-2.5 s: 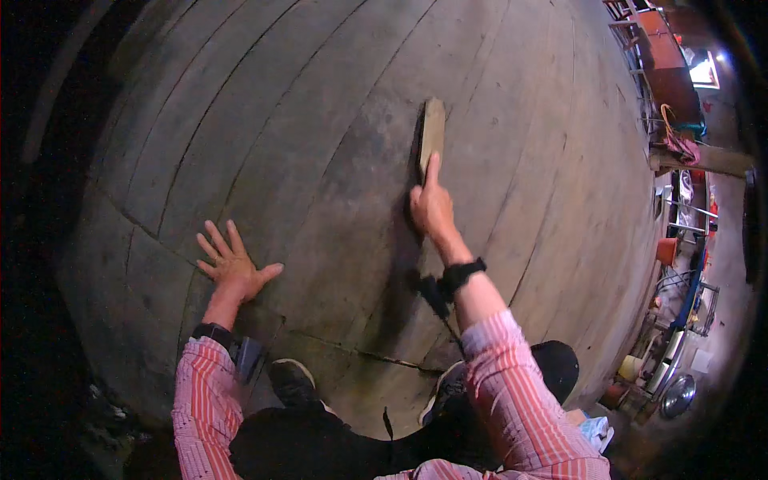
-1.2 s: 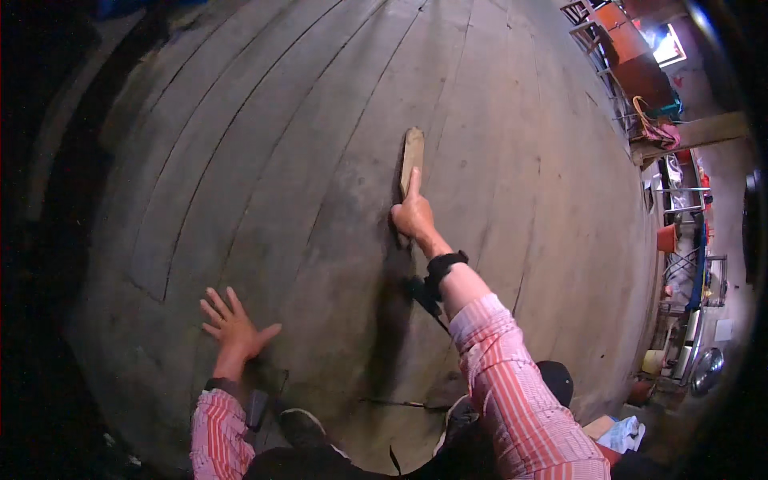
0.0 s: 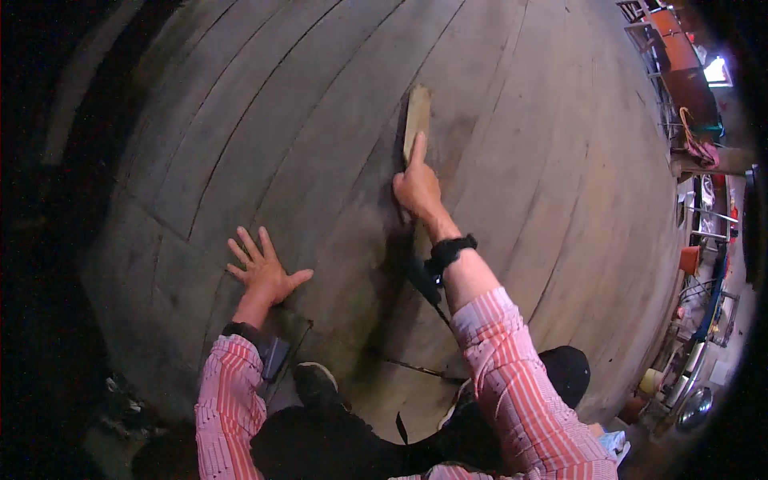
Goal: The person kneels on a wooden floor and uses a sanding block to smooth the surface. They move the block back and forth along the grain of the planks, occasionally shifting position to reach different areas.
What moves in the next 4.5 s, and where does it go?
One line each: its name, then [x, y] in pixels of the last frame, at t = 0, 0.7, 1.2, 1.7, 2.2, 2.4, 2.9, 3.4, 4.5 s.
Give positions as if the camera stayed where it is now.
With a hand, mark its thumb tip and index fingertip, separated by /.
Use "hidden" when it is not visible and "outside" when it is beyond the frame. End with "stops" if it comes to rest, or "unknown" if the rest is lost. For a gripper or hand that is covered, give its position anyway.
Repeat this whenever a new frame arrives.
long wooden sanding block: [416, 128] [392, 178] [386, 148] [395, 129] [403, 118] [405, 199] [404, 187] [440, 136] [429, 338]
right hand: [403, 175]/[427, 133] [384, 236]/[401, 185] [385, 206]/[398, 157] [400, 187]/[408, 145] [410, 163]/[413, 124] [415, 239]/[413, 199] [418, 236]/[414, 196] [427, 189]/[446, 150] [408, 360]/[431, 343]

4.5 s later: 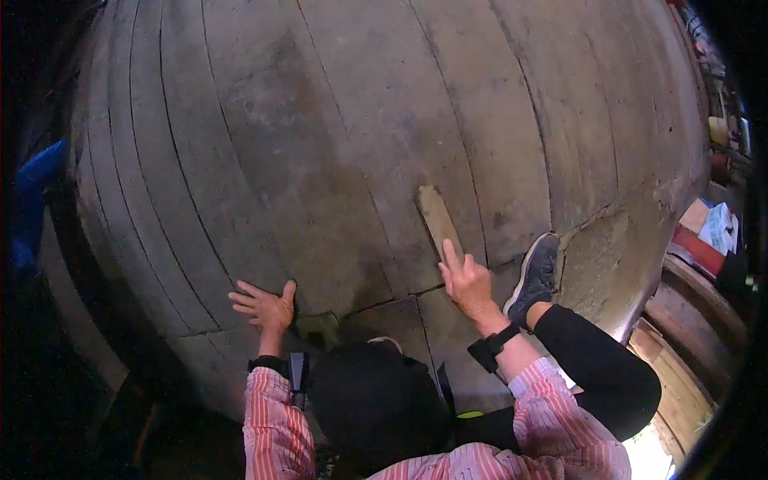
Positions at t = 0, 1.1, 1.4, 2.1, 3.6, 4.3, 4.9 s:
long wooden sanding block: [442, 229] [382, 133] [352, 54] [322, 57] [376, 206] [297, 80] [466, 236]
left hand: [290, 283]/[236, 284] [290, 286]/[234, 288] [290, 284]/[235, 285] [292, 280]/[237, 277] [295, 284]/[237, 285] [286, 281]/[231, 281] [295, 221]/[236, 205]
right hand: [440, 263]/[444, 235] [395, 184]/[390, 147] [355, 100]/[358, 60] [335, 100]/[330, 59] [394, 255]/[381, 216] [321, 127]/[304, 85] [454, 274]/[468, 249]

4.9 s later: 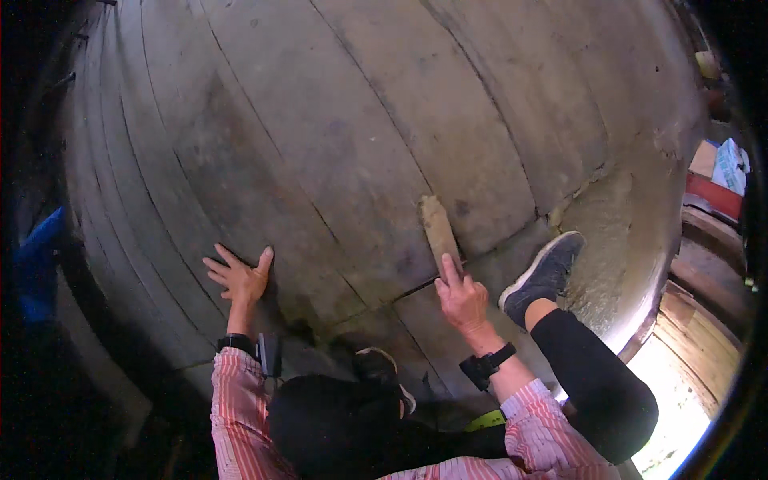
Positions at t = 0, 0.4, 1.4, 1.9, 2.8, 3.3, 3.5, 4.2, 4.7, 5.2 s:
long wooden sanding block: [442, 239] [406, 159] [417, 172] [329, 27] [313, 18] [402, 121] [384, 97] [369, 69] [357, 52] [382, 91]
right hand: [437, 282]/[444, 253] [414, 214]/[415, 176] [426, 216]/[427, 178] [337, 66]/[336, 35] [324, 59]/[324, 30] [406, 167]/[406, 128] [392, 144]/[390, 105] [381, 122]/[381, 81] [364, 92]/[363, 57] [386, 134]/[384, 93]

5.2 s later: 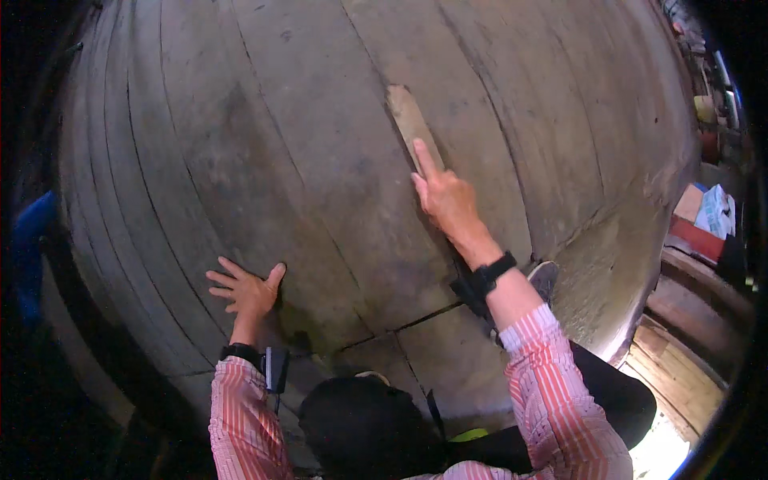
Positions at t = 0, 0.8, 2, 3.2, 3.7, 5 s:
long wooden sanding block: [414, 131] [380, 112] [398, 238] [331, 123] [351, 201] [345, 212]
right hand: [411, 172]/[416, 133] [380, 163]/[385, 124] [402, 274]/[397, 243] [348, 169]/[335, 130] [373, 250]/[357, 211] [369, 266]/[352, 231]

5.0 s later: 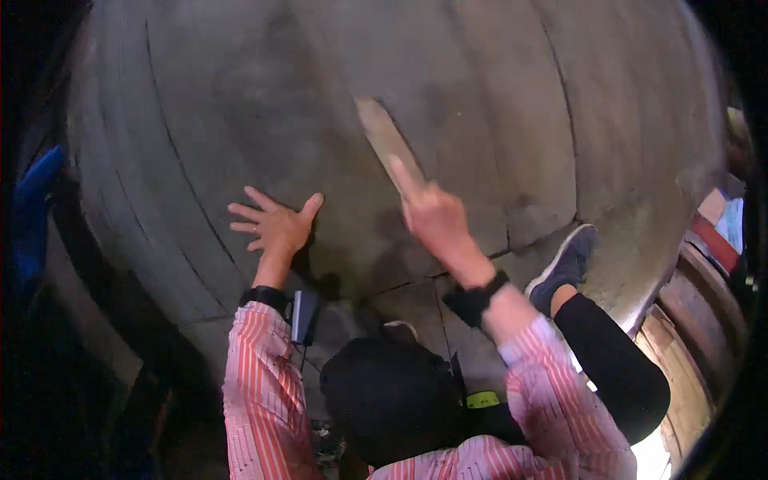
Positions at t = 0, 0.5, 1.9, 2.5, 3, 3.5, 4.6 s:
long wooden sanding block: [390, 145] [415, 175] [476, 153] [490, 106] [492, 62] [530, 131] [546, 160]
left hand: [319, 197]/[245, 191] [306, 194]/[236, 188] [300, 200]/[234, 189] [292, 198]/[228, 190] [295, 203]/[229, 193] stops
right hand: [411, 206]/[398, 165] [434, 224]/[423, 186] [486, 207]/[483, 159] [496, 169]/[497, 121] [485, 105]/[497, 71] [519, 173]/[533, 141] [530, 200]/[549, 171]

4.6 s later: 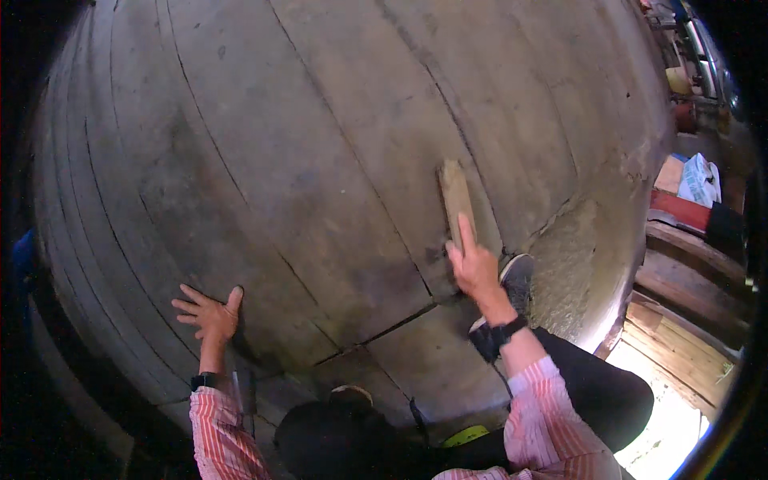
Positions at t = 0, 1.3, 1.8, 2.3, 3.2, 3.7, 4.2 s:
long wooden sanding block: [458, 205] [564, 165] [537, 211] [497, 183] [439, 65] [427, 86] [429, 89]
left hand: [236, 289]/[180, 287] [237, 279]/[181, 274] [203, 325]/[148, 281] [356, 264]/[285, 242] unknown
right hand: [449, 249]/[463, 215] [601, 195]/[578, 171] [542, 252]/[548, 220] [510, 225]/[512, 194] [453, 108]/[451, 76] [449, 135]/[446, 100] [448, 138]/[445, 101]

